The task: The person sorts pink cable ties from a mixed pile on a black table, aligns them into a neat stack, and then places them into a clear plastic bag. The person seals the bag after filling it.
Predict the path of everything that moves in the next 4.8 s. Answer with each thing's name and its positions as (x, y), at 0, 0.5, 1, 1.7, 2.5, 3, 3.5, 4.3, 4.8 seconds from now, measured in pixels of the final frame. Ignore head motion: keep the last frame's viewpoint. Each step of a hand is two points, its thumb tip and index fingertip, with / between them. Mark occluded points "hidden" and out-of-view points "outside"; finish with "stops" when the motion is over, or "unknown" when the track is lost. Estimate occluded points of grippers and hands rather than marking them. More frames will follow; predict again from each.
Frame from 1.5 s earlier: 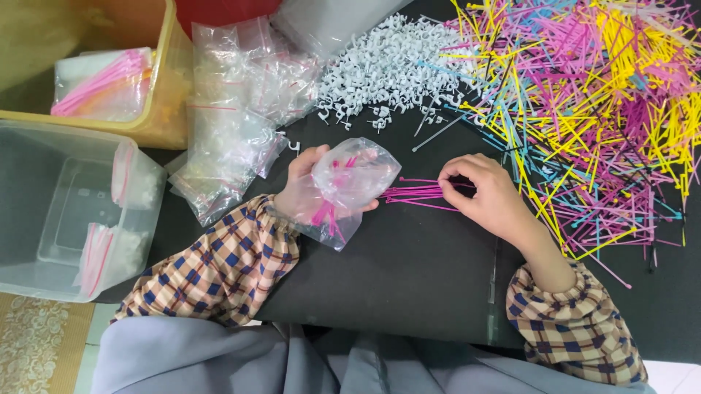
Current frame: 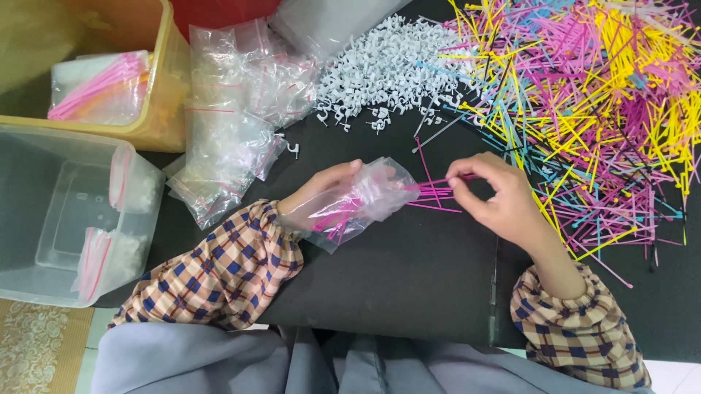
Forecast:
clear plastic bag: (356, 204) (361, 209) (347, 195) (349, 198) (365, 216) (346, 185) (345, 184) (352, 190) (372, 236)
bunch of pink cable ties: (425, 194) (428, 197) (428, 197) (428, 189) (408, 197) (423, 191) (417, 192) (444, 166) (367, 240)
left hand: (367, 151)/(368, 184) (364, 167)/(387, 183) (334, 150)/(360, 165) (341, 150)/(362, 169) (373, 188)/(396, 180) (338, 135)/(355, 150) (332, 129)/(352, 150) (357, 136)/(369, 158) (388, 205)/(406, 206)
right hand: (455, 182)/(450, 178) (461, 186)/(441, 158) (433, 198)/(437, 179) (450, 187)/(445, 181) (426, 204)/(420, 195) (431, 189)/(434, 173) (441, 183)/(443, 182) (464, 171)/(465, 171) (423, 218)/(414, 207)

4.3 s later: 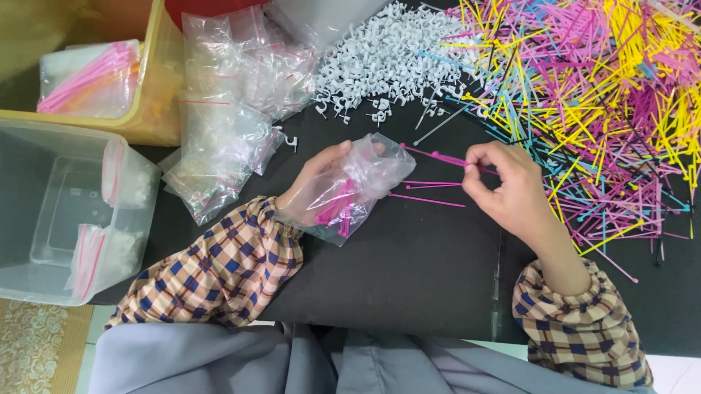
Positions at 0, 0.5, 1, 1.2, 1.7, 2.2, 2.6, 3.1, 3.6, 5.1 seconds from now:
clear plastic bag: (353, 186) (373, 233) (344, 177) (350, 181) (362, 193) (366, 204) (370, 217) (375, 227) (367, 217) (397, 174)
bunch of pink cable ties: (447, 161) (369, 237) (346, 199) (350, 201) (357, 205) (355, 216) (364, 227) (373, 237) (363, 230) (382, 176)
left hand: (358, 131)/(370, 153) (390, 202)/(408, 202) (326, 130)/(352, 135) (336, 141)/(352, 143) (349, 155)/(389, 151) (376, 155)/(390, 179) (379, 185)/(400, 184) (384, 198)/(408, 203) (381, 176)/(393, 199) (375, 175)/(385, 168)
right hand: (467, 166)/(468, 167) (425, 214)/(416, 203) (445, 186)/(446, 177) (443, 184)/(448, 184) (442, 207)/(443, 200) (478, 170)/(478, 168) (450, 202)/(442, 198) (458, 230)/(430, 173) (433, 229)/(404, 188) (429, 201)/(427, 172)

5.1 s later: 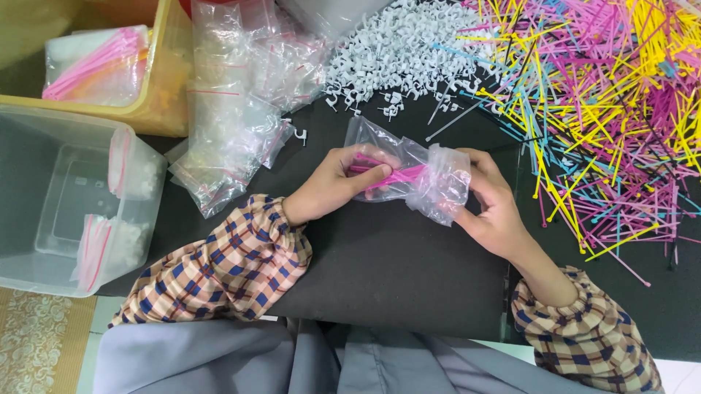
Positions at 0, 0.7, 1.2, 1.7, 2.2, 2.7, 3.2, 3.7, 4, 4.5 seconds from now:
clear plastic bag: (407, 172) (415, 188) (421, 199) (427, 189) (421, 196) (423, 198) (424, 188) (421, 165) (424, 175) (424, 190)
bunch of pink cable ties: (392, 174) (395, 186) (397, 195) (402, 185) (401, 202) (405, 205) (406, 192) (400, 167) (404, 175) (403, 187)
left hand: (385, 173)/(395, 166) (394, 185)/(403, 170) (399, 195)/(406, 185) (404, 199)/(410, 175) (401, 184)/(412, 180) (404, 198)/(420, 183) (403, 197)/(418, 187) (395, 175)/(404, 159) (397, 184)/(408, 168) (400, 196)/(413, 183)
right hand: (440, 201)/(439, 171) (435, 204)/(440, 175) (432, 216)/(426, 194) (443, 201)/(438, 177) (437, 209)/(427, 187) (433, 219)/(433, 191) (437, 208)/(444, 197) (476, 182)/(477, 174) (479, 170)/(478, 140) (464, 187)/(454, 174)

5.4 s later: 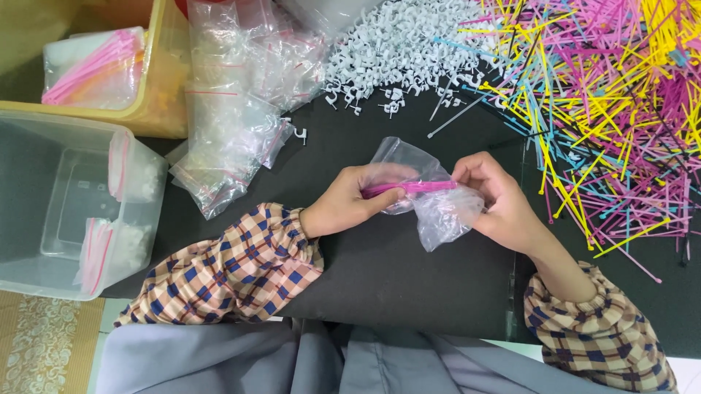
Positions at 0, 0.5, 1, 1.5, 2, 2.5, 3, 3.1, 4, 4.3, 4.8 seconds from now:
clear plastic bag: (423, 194) (423, 179) (431, 204) (428, 197) (431, 200) (425, 217) (422, 225) (422, 224) (410, 185) (420, 172) (424, 156)
bunch of pink cable ties: (407, 188) (405, 173) (417, 194) (414, 187) (416, 192) (408, 212) (403, 213) (403, 212) (376, 179) (374, 171) (373, 166)
left hand: (400, 196)/(414, 177) (398, 184)/(410, 160) (404, 213)/(413, 189) (402, 203)/(412, 189) (407, 217)/(417, 195) (406, 227)/(419, 220) (408, 223)/(419, 215) (407, 224)/(419, 217) (385, 180)/(390, 179) (384, 164)/(387, 171) (382, 157)/(384, 162)
right hand: (453, 213)/(455, 181) (469, 191)/(467, 161) (452, 189)/(468, 187) (451, 196)/(466, 187) (459, 181)/(463, 176) (453, 194)/(450, 188) (446, 198)/(438, 193) (444, 197)/(442, 191) (471, 186)/(463, 184) (502, 156)/(494, 150) (488, 190)/(474, 163)

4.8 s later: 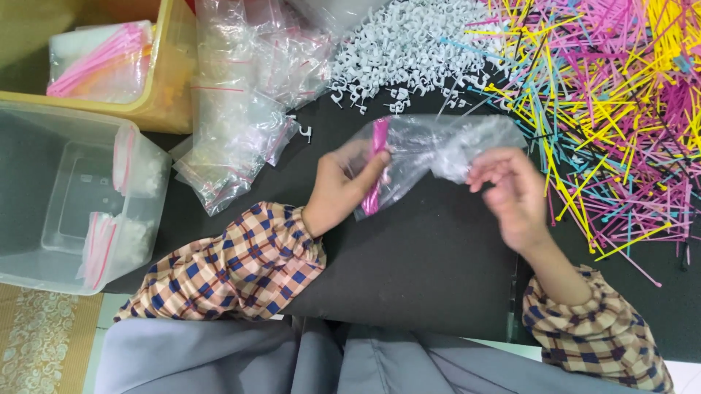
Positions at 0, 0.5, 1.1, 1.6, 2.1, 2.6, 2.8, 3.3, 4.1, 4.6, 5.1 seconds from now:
clear plastic bag: (427, 156) (423, 166) (444, 168) (430, 176) (422, 180) (412, 187) (413, 198) (418, 197) (409, 191) (408, 192) (402, 194)
left hand: (385, 157)/(386, 162) (391, 170)/(392, 177) (381, 170)/(378, 178) (397, 200)/(400, 187) (395, 215)/(401, 180) (403, 218)/(408, 179) (407, 236)/(419, 183) (409, 239)/(414, 182) (407, 237)/(404, 173) (404, 236)/(402, 173) (414, 239)/(402, 183)
right hand: (491, 191)/(477, 164) (500, 158)/(480, 156) (574, 136)/(568, 116) (545, 133)/(517, 136) (505, 156)/(497, 112) (510, 154)/(506, 117) (496, 171)/(478, 160) (500, 158)/(506, 109) (509, 163)/(522, 94) (526, 154)/(526, 107) (474, 189)/(473, 140)

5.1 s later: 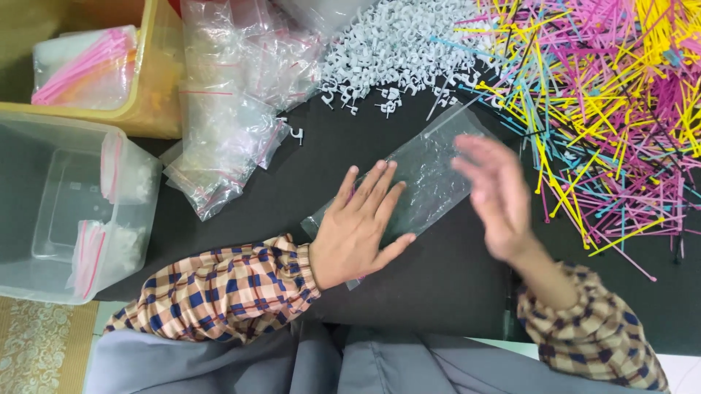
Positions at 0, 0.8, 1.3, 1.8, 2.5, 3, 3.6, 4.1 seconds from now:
clear plastic bag: (403, 192) (393, 238) (406, 226) (413, 216) (408, 217) (402, 218) (412, 221) (420, 204)
bunch of pink cable ties: hidden hidden hidden (371, 268) (372, 269) (368, 259) (388, 271) (394, 263)
left hand: (416, 237)/(403, 180) (415, 302)/(396, 233) (384, 281)/(387, 245) (384, 278)/(361, 223) (389, 276)/(360, 220) (360, 267)/(356, 212) (409, 172)/(405, 155) (405, 162)/(413, 128)
right hand: (477, 187)/(476, 137) (476, 155)/(434, 123) (514, 133)/(479, 104) (373, 284)/(351, 223) (519, 109)/(482, 75) (426, 190)/(431, 170) (422, 194)/(421, 168) (479, 147)/(521, 104)

